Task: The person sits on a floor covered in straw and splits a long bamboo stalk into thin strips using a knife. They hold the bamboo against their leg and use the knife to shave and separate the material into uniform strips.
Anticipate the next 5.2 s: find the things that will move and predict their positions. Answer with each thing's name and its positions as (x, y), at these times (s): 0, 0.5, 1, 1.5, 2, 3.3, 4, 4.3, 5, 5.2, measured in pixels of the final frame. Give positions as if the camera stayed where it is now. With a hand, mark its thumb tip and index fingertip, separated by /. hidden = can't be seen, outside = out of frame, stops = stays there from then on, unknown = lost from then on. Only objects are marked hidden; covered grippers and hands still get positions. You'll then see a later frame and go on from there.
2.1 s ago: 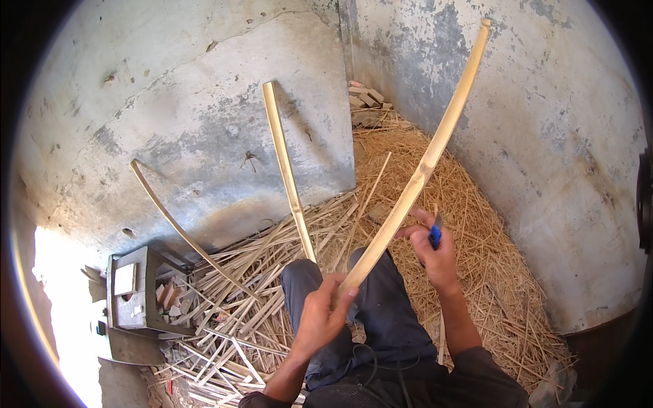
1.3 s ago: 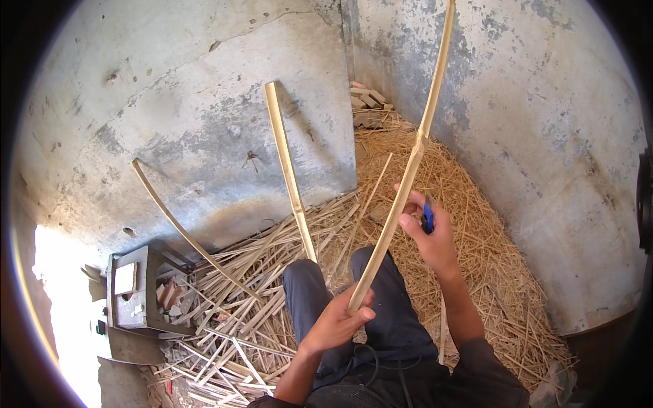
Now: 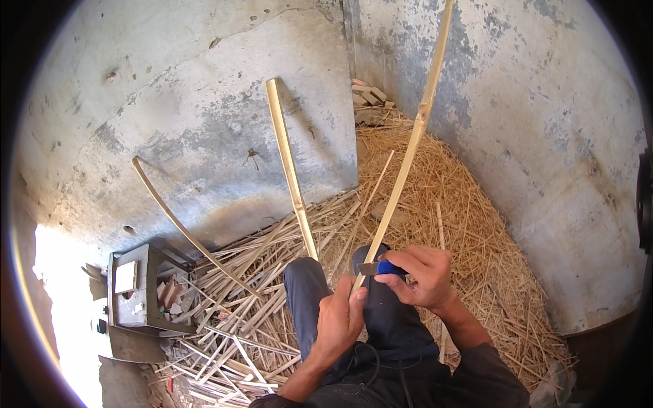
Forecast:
long split bamboo strip: (421, 120) (423, 150) (411, 162) (400, 158) (393, 136) (407, 113) (418, 156) (429, 178) (351, 121) (274, 177)
blue-handled knife: (384, 268) (413, 223) (417, 199) (414, 208) (414, 214) (378, 272) (428, 188) (461, 160) (391, 225) (409, 215)
left hand: (363, 287)/(359, 286) (362, 295)/(359, 297) (357, 303)/(354, 305) (346, 298)/(363, 317) (340, 278)/(378, 282) (372, 282)/(366, 283) (363, 304)/(359, 310) (360, 319)/(356, 324) (383, 288)/(365, 267) (353, 297)/(342, 285)
right hand: (375, 279)/(388, 259) (403, 228)/(414, 217) (408, 203)/(418, 194) (402, 212)/(400, 207) (381, 219)/(384, 209) (372, 284)/(382, 265) (421, 195)/(422, 184) (457, 153)/(451, 156) (383, 227)/(377, 197) (395, 223)/(389, 202)

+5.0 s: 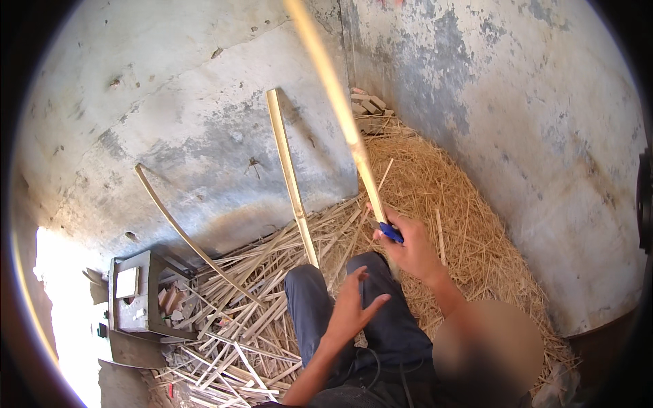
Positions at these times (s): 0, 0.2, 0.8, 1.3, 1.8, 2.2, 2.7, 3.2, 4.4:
long split bamboo strip: (349, 131) (274, 186) (333, 296) (351, 268) (363, 263) (359, 261) (358, 284) (340, 289) (355, 270)
blue-handled knife: (389, 232) (407, 222) (401, 243) (386, 258) (371, 275) (369, 273) (410, 201) (429, 194) (366, 270)
left hand: (382, 293)/(365, 274) (353, 302)/(341, 291) (336, 308)/(324, 303) (337, 292)/(344, 310) (345, 294)/(355, 316) (344, 297)/(350, 314) (344, 318)/(345, 329) (325, 305)/(350, 321) (342, 299)/(352, 310)
right hand: (381, 233)/(375, 204) (393, 229)/(387, 208) (402, 253)/(392, 238) (377, 273)/(381, 252) (366, 287)/(375, 267) (364, 283)/(373, 265) (403, 206)/(406, 193) (423, 196)/(422, 194) (362, 279)/(372, 263)

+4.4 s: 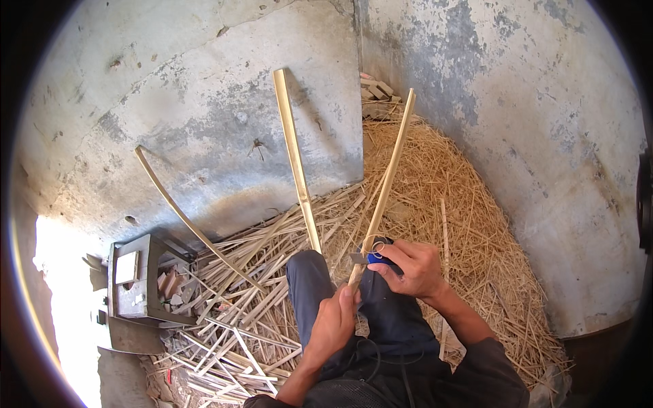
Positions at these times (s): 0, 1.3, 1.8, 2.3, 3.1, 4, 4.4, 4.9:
long split bamboo strip: (362, 257) (318, 295) (354, 273) (367, 262) (366, 259) (349, 273) (363, 259) (362, 257)
blue-handled knife: (373, 258) (465, 196) (440, 196) (384, 262) (376, 269) (404, 239) (373, 271) (375, 268)
left hand: (347, 287)/(357, 299) (306, 311)/(325, 326) (333, 290)/(352, 308) (342, 284)/(359, 298) (354, 289)/(352, 291) (345, 296)/(339, 294) (357, 287)/(347, 283) (353, 291)/(344, 287)
right hand: (369, 267)/(380, 251) (457, 198)/(468, 189) (435, 200)/(437, 200) (380, 273)/(388, 255) (371, 279)/(383, 263) (396, 244)/(402, 230) (367, 281)/(377, 263) (369, 276)/(381, 260)

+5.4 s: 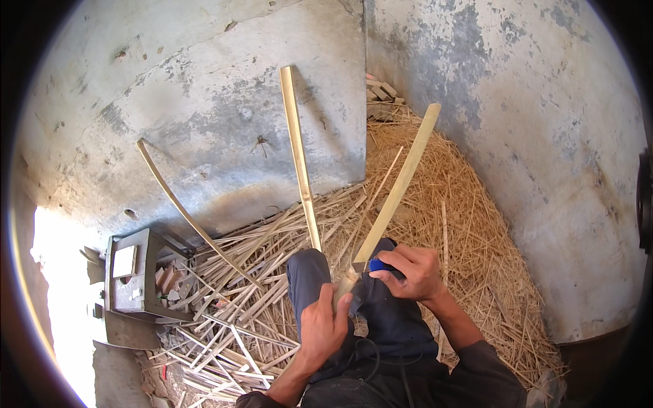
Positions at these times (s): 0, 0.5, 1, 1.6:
long split bamboo strip: (363, 255) (356, 286) (333, 304) (359, 255)
blue-handled knife: (377, 265) (417, 215) (488, 154) (379, 266)
left hand: (348, 295)/(339, 290) (343, 317)/(335, 314) (322, 328)/(319, 330) (341, 290)/(348, 300)
right hand: (370, 274)/(382, 259) (411, 219)/(420, 208) (481, 147)/(483, 149) (372, 274)/(380, 258)

